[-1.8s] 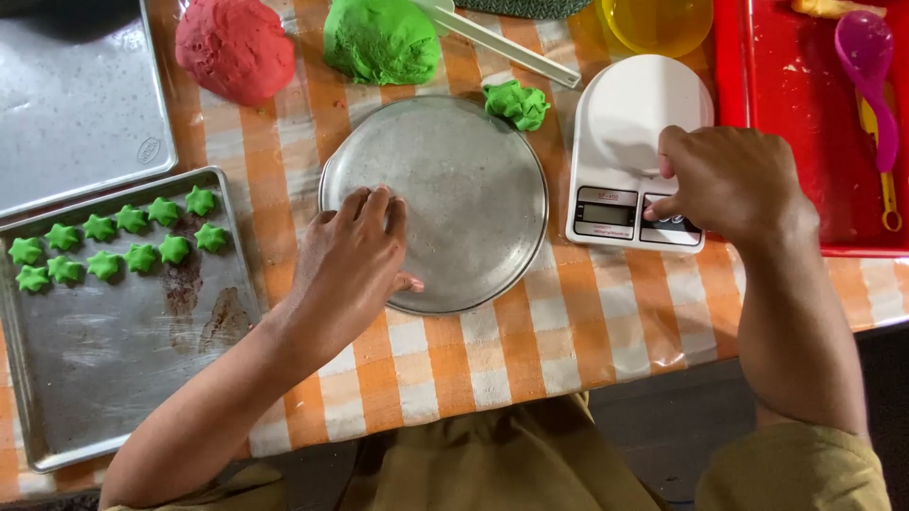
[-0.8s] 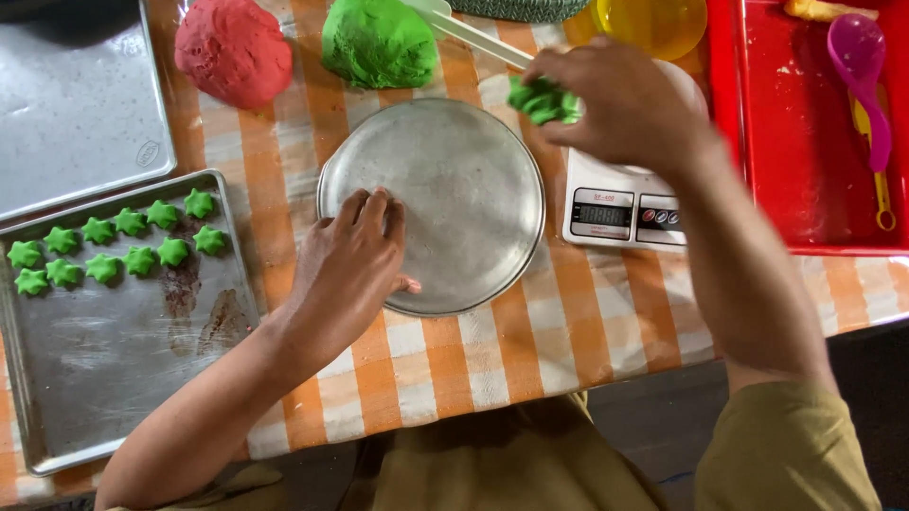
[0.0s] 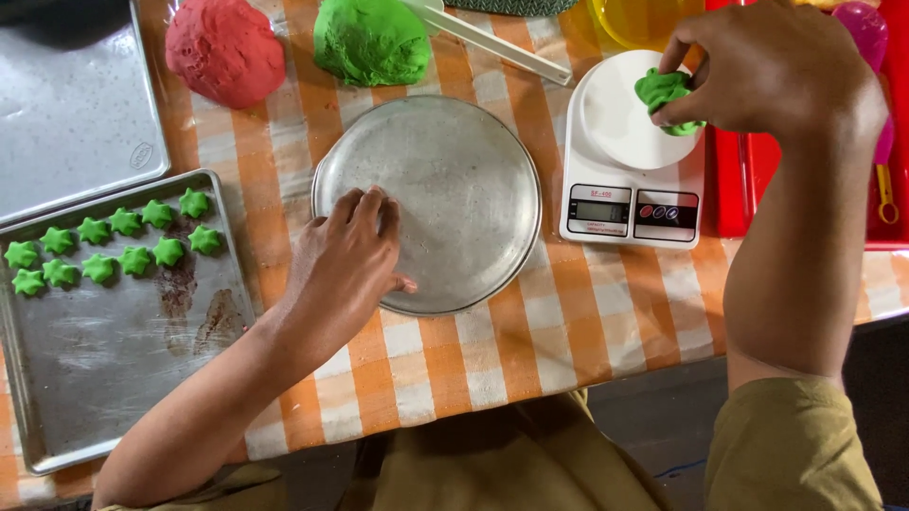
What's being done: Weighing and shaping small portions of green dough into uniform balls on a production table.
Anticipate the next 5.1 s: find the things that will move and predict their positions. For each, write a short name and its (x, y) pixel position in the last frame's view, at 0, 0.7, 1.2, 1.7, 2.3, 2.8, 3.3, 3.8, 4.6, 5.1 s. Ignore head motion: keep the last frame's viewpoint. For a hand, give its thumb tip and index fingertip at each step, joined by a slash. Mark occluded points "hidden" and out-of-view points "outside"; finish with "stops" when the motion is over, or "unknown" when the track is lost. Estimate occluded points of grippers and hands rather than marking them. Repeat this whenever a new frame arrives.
small green dough portion: (668, 99) (650, 115) stops
white plastic spatula: (486, 41) (486, 41) (486, 41) (486, 41) (450, 31) outside (450, 50) (429, 84) (433, 89) (470, 43)
small green dough slice: hidden hidden hidden hidden hidden hidden hidden hidden (361, 103) (376, 72)
left hand: (414, 298)/(382, 205) (418, 294)/(383, 206) (418, 295)/(382, 204) (415, 297)/(382, 204) (408, 93)/(337, 96) (415, 58)/(394, 78) (371, 86)/(366, 111) (352, 102)/(368, 118) (312, 99)/(329, 93) (362, 80)/(314, 104)
right hand: (667, 123)/(672, 73) (685, 58)/(735, 37) (699, 54)/(738, 72) (696, 57)/(738, 74) (481, 58)/(490, 35) outside (476, 47)/(476, 64) (449, 86)/(445, 93) (468, 81)/(455, 89) (503, 60)/(510, 70)

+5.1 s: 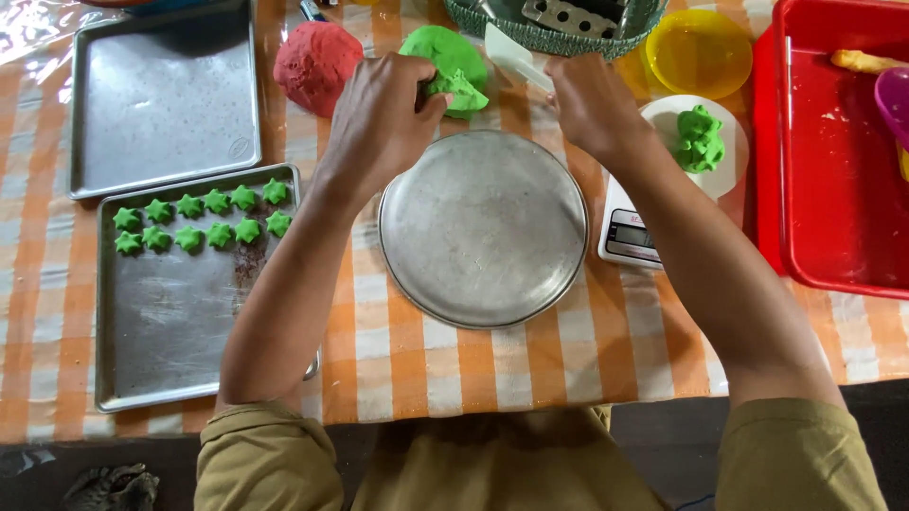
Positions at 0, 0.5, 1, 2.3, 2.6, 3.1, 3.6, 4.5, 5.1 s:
white plastic spatula: (540, 77) (539, 119) stops
small green dough slice: (457, 94) (605, 85) (664, 120) (651, 129) (656, 134) (656, 134) (656, 134) (656, 134) (664, 127)
left hand: (442, 100)/(403, 115) (549, 137)/(551, 69) (525, 292)/(528, 293) (527, 311)/(536, 311) (526, 310)/(531, 313) (529, 315)/(536, 312) (525, 309)/(532, 312) (525, 307)/(525, 316) (524, 307)/(518, 319)
right hand: (561, 97)/(567, 105) (601, 88)/(599, 75) (652, 134)/(700, 141) (646, 150)/(648, 119) (653, 124)/(678, 107) (671, 115)/(707, 101) (671, 116)/(709, 106) (678, 113)/(703, 113) (658, 141)/(685, 106)

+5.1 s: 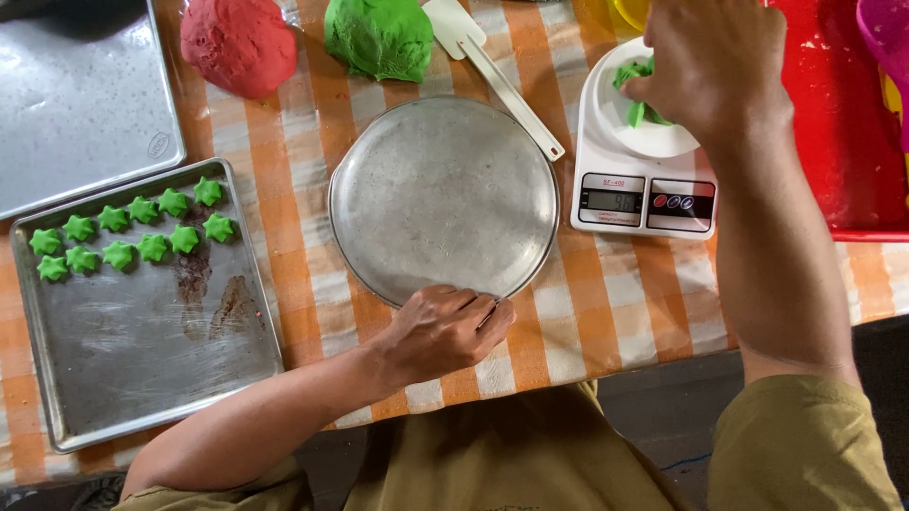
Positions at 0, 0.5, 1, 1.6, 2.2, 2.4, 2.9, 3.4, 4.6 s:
white plastic spatula: (494, 77) (494, 77) (494, 77) (494, 77) (479, 34) (474, 54) (460, 78) (456, 89) (456, 89)
left hand: (495, 294)/(490, 307) (498, 295)/(494, 306) (497, 294)/(494, 306) (433, 177)/(416, 210) (426, 66)/(393, 80) (385, 73)/(374, 94) (377, 91)/(375, 111) (401, 63)/(394, 68) (483, 299)/(480, 292)
right hand: (627, 91)/(655, 47) (620, 59)/(656, 50) (645, 53)/(661, 52) (510, 113)/(512, 63) (514, 59)/(515, 56) (503, 60)/(519, 89) (492, 79)/(521, 88) (465, 61)/(483, 65) (687, 10)/(751, 10)

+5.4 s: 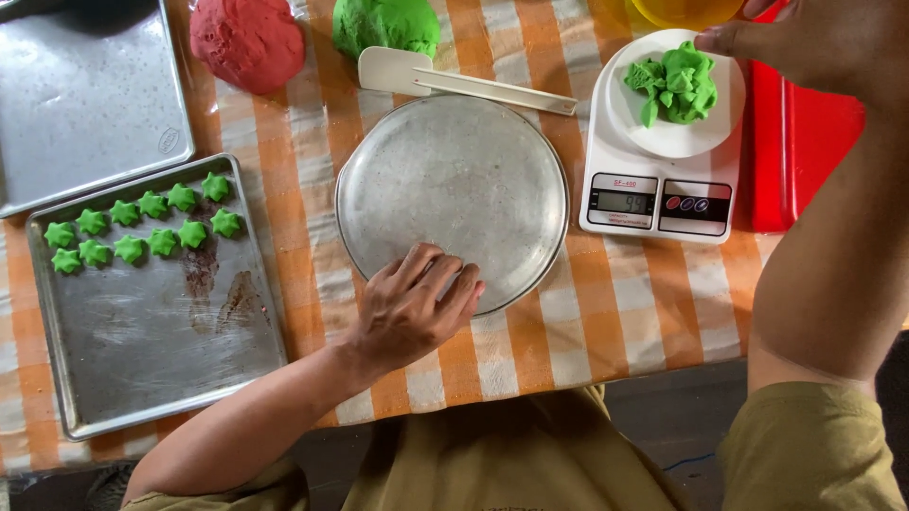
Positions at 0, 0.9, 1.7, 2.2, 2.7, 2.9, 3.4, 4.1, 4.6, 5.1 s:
white plastic spatula: (466, 85) (466, 85) (528, 8) (500, 49) (494, 62) stops
left hand: (473, 273)/(467, 273) (438, 232)/(414, 259) (422, 87)/(376, 86) (389, 79)/(382, 90) (458, 73)/(440, 74) (481, 44)/(464, 80) (508, 117)/(524, 72) (480, 97)/(500, 82) (411, 63)/(388, 85) (367, 84)/(378, 102)
right hand: (700, 37)/(757, 31) (609, 48)/(627, 53) (548, 35)/(556, 39) (528, 76)/(533, 69) (470, 97)/(467, 60) (467, 69)/(468, 43) (665, 59)/(675, 59) (691, 11)/(702, 9) (683, 21)/(699, 19) (666, 27)/(683, 24)

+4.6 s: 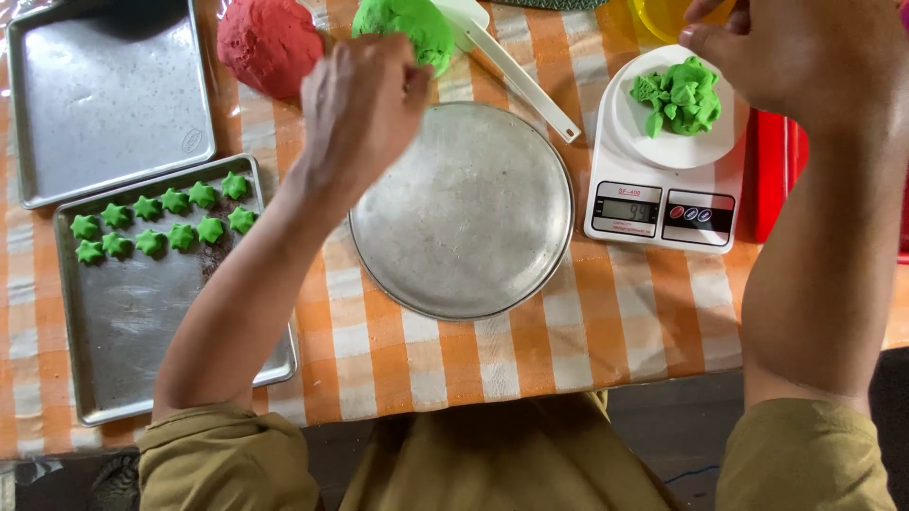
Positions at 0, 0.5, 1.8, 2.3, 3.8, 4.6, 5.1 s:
small green dough portion: (680, 97) (680, 97) (680, 97) (680, 97) (640, 97) (185, 221) (143, 295)
left hand: (425, 69)/(402, 90) (382, 90)/(391, 107) (516, 105)/(533, 59) (486, 89)/(504, 63) (434, 187)/(440, 177) (357, 109)/(398, 135) (373, 79)/(378, 47)
right hand: (687, 34)/(703, 33) (671, 40)/(687, 37) (672, 51)/(668, 54) (679, 46)/(690, 28) (665, 105)/(660, 83) (409, 118)/(416, 103) (397, 133)/(372, 43)

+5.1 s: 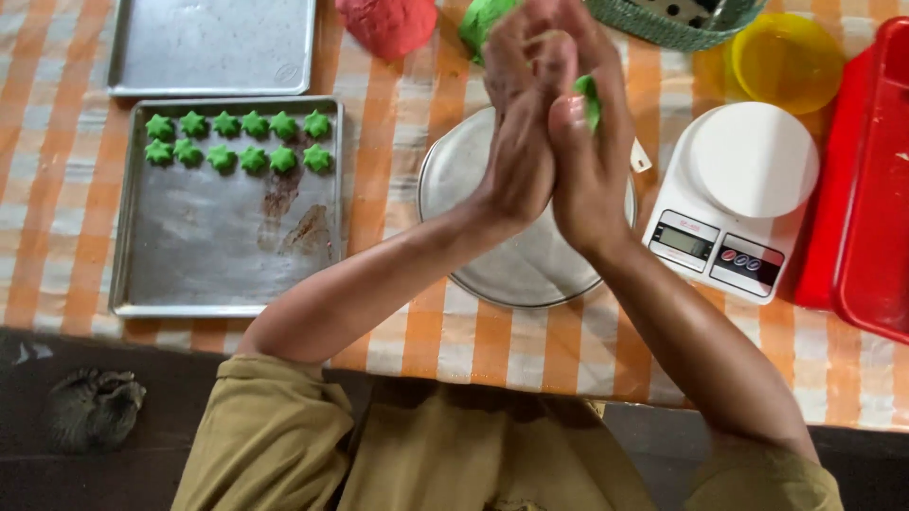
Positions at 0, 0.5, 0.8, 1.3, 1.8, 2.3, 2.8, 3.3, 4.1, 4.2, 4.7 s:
small green dough portion: (582, 104) (605, 125) (519, 109) (551, 143) (566, 153) (542, 113) (616, 166) (588, 129) (562, 144) (586, 156) (526, 173)
left hand: (547, 45)/(546, 21) (535, 60)/(552, 47) (519, 38)/(540, 15) (567, 77)/(588, 112) (534, 58)/(575, 62) (544, 29)/(579, 31) (624, 129)/(615, 57) (524, 67)/(541, 37) (576, 56)/(584, 132) (600, 84)/(593, 146) (474, 50)/(536, 57)
right hand: (579, 93)/(564, 11) (639, 38)/(603, 113) (543, 128)/(533, 27) (586, 107)/(571, 19) (554, 115)/(541, 131) (528, 150)/(547, 35) (659, 101)/(617, 8) (573, 95)/(543, 118) (642, 83)/(622, 30) (644, 94)/(617, 9) (515, 165)/(500, 115)

